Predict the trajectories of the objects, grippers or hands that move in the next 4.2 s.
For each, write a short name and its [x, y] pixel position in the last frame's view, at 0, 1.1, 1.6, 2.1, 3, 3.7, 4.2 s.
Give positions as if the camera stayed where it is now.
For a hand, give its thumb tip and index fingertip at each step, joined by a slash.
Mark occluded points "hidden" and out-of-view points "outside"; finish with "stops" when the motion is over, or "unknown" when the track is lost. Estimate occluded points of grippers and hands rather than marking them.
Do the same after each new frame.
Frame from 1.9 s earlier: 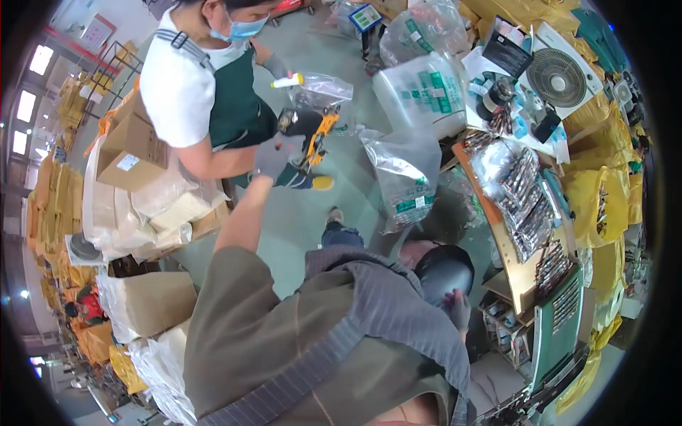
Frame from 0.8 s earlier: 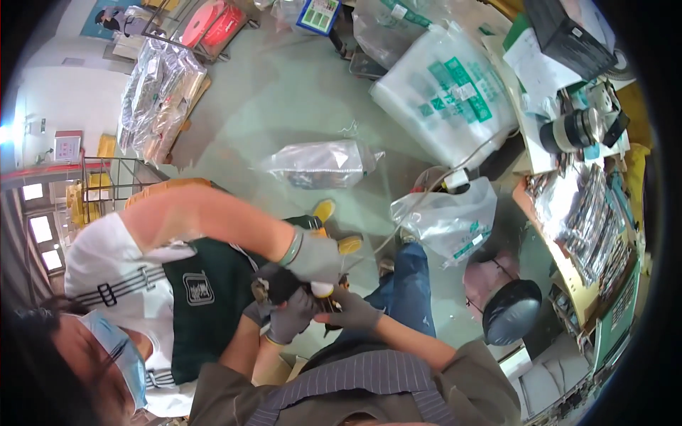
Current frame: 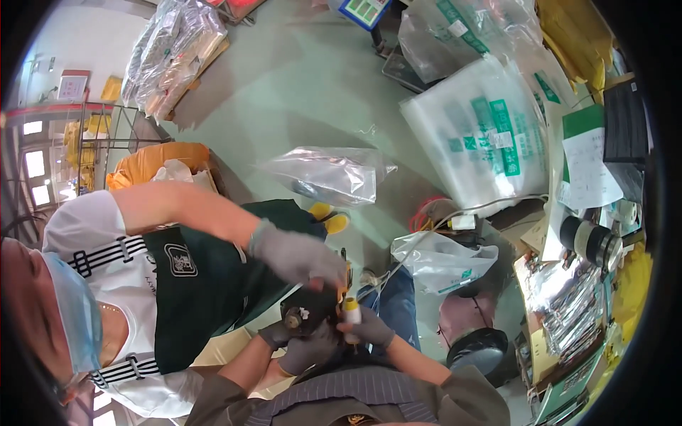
orange and black portable bag sewing machine: [314, 304] [327, 283] [329, 293] [338, 318] [280, 356] [263, 321] [299, 276]
white thread spool on yellow cone: [351, 317] [362, 318] [367, 327] [368, 356] [324, 373] [282, 335] [318, 245]
grey power cord: [418, 242] [418, 242] [418, 242] [418, 242] [396, 287] [354, 290] [321, 290]
left hand: [315, 330]/[323, 305] [324, 311]/[336, 296] [326, 316]/[341, 307] [330, 349]/[342, 338] [294, 381]/[294, 376] [271, 334]/[272, 330] [308, 281]/[308, 280]
right hand: [339, 327]/[338, 317] [358, 311]/[358, 299] [386, 295]/[375, 302] [397, 293]/[393, 303] [440, 248]/[437, 248] [354, 315]/[364, 300] [327, 224]/[329, 220]

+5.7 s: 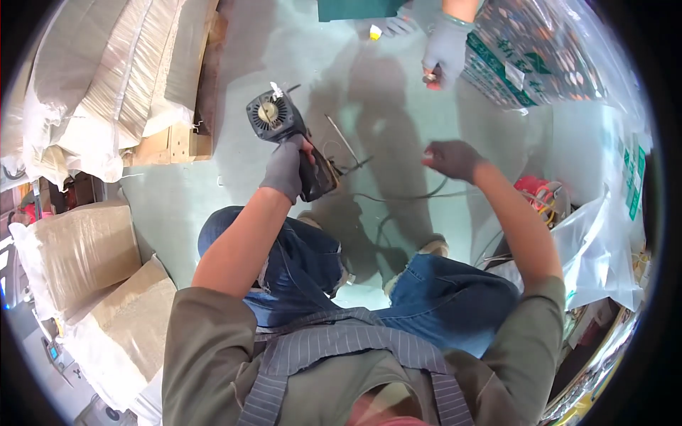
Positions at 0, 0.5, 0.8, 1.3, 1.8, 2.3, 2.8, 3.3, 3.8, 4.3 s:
orange and black portable bag sewing machine: [288, 133] [307, 144] [288, 143] [272, 137] [290, 135] [299, 140] [305, 125] [302, 127] [306, 122] [306, 122]
white thread spool on yellow cone: [376, 31] [376, 31] [376, 31] [376, 31] [376, 31] [376, 31] [376, 31] [385, 57] [491, 65] [538, 76]
left hand: [307, 141]/[308, 144] [309, 188]/[310, 173] [286, 215]/[287, 187] [277, 180]/[275, 164] [301, 159]/[301, 154] [309, 162]/[310, 152] [309, 148]/[311, 143] [310, 148]/[309, 150] [395, 63]/[399, 56] [434, 113]/[434, 126]
right hand: [430, 165]/[435, 157] [364, 128]/[358, 140] [318, 144]/[310, 143] [408, 77]/[396, 80] [384, 69]/[378, 74] [368, 73]/[368, 75] [370, 74]/[373, 69] [381, 63]/[381, 66] [448, 40]/[430, 54] [514, 65]/[502, 58]

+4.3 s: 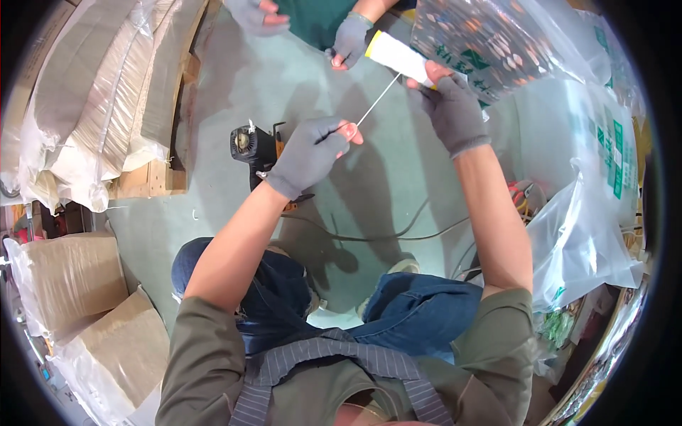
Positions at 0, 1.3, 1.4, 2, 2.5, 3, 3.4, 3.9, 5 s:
white thread spool on yellow cone: [403, 59] [264, 129] [260, 127] [265, 150] [255, 153] [258, 156] [252, 157] [254, 160] [254, 163]
left hand: [355, 130]/[360, 143] [310, 189]/[300, 185] [312, 189]/[301, 185] [308, 183]/[293, 175] stops
right hand: [435, 65]/[425, 62] [311, 124]/[312, 121] [308, 123]/[307, 123] [290, 165]/[302, 163] [295, 135]/[297, 142] [301, 147]/[298, 147] [304, 153]/[294, 148] [301, 152]/[297, 149] [311, 152]/[312, 155]

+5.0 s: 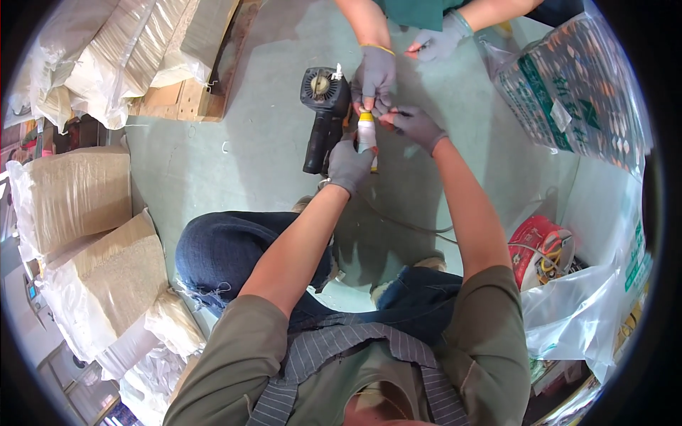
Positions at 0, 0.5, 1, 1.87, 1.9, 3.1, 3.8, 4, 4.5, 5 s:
orange and black portable bag sewing machine: [326, 106] [326, 106] [326, 106] [326, 106] [326, 106] [326, 106] [326, 106] [326, 106] [333, 115] [377, 90]
white thread spool on yellow cone: [367, 137] [369, 139] [369, 139] [371, 144] [371, 144] [369, 148] [367, 147] [366, 147] [359, 151] [398, 139]
small round metal spool nut: hidden [370, 106] [365, 108] [374, 111] [374, 111] [381, 105] [383, 95] [386, 95] [416, 102] [454, 112]
left hand: [374, 149]/[356, 137] [377, 150]/[357, 136] [375, 150]/[357, 135] [375, 154]/[358, 137] [376, 155]/[358, 138] [374, 161]/[359, 143] [373, 159]/[359, 143] [370, 158]/[357, 144] [339, 133]/[330, 138] [387, 115]/[379, 95]
right hand: [386, 118]/[384, 121] [383, 109]/[389, 113] [378, 110]/[378, 111] [376, 113]/[375, 114] [376, 113]/[375, 113] [371, 118]/[365, 123] [363, 116]/[375, 126] [363, 112]/[371, 120] [360, 114]/[362, 121] [404, 124]/[412, 113]

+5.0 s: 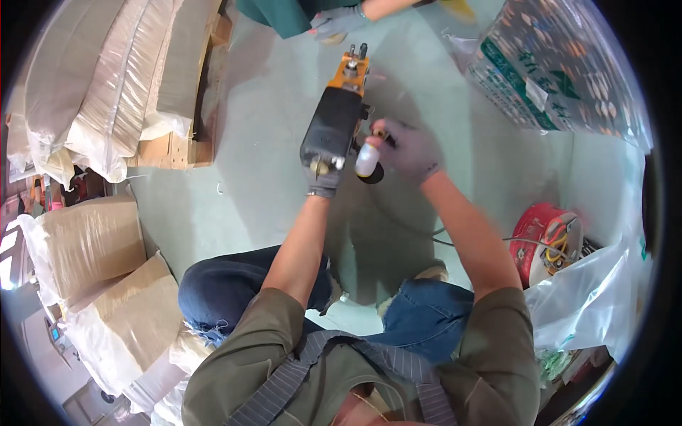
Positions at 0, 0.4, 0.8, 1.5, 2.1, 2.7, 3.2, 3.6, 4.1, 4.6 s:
orange and black portable bag sewing machine: [337, 115] [319, 159] [334, 167] [314, 170] stops
white thread spool on yellow cone: [368, 159] [351, 179] [372, 177] [364, 174] [371, 171] [373, 170] [371, 171] [377, 170] stops
small round metal spool nut: [379, 135] [350, 177] [370, 175] [365, 174] [360, 173] [362, 171] [359, 174] [356, 178] [360, 176] [361, 176]
left hand: [356, 136]/[345, 117] [339, 179]/[334, 176] [378, 207]/[368, 210] [374, 175]/[366, 163] [376, 171]/[373, 163] [362, 169]/[371, 160] [371, 169]/[375, 161] [381, 175]/[374, 161] [386, 178]/[372, 161] [386, 178]/[373, 164]
right hand: [370, 142]/[378, 129] [348, 187]/[354, 172] [365, 185]/[369, 171] [356, 166]/[359, 155] [363, 175]/[356, 165] [363, 181]/[371, 168] [356, 191]/[365, 169] [363, 203]/[380, 188] [372, 198]/[378, 180] [372, 185]/[374, 180]

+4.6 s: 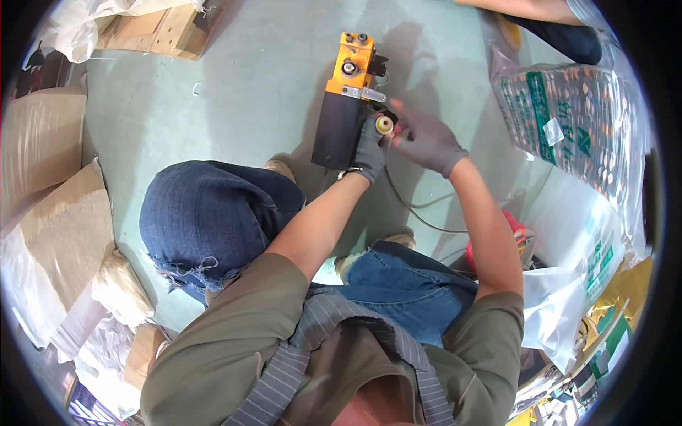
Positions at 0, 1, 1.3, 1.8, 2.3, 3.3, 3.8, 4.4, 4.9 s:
white thread spool on yellow cone: [384, 126] [382, 127] [383, 128] [383, 128] [385, 128] [377, 127] [376, 128] [375, 125] [367, 126]
left hand: [389, 135]/[382, 116] [389, 134]/[381, 117] [387, 136]/[380, 117] [390, 138]/[382, 118] [391, 136]/[385, 117] [385, 128]/[389, 124] [379, 125]/[383, 121] [388, 137]/[388, 119] [375, 134]/[374, 120]
right hand: [396, 136]/[394, 132] [394, 141]/[394, 141] [398, 137]/[394, 126] [399, 128]/[401, 130] [400, 132]/[401, 126] [373, 127]/[383, 118] [374, 140]/[381, 116] [380, 133]/[383, 117] [368, 129]/[378, 117]

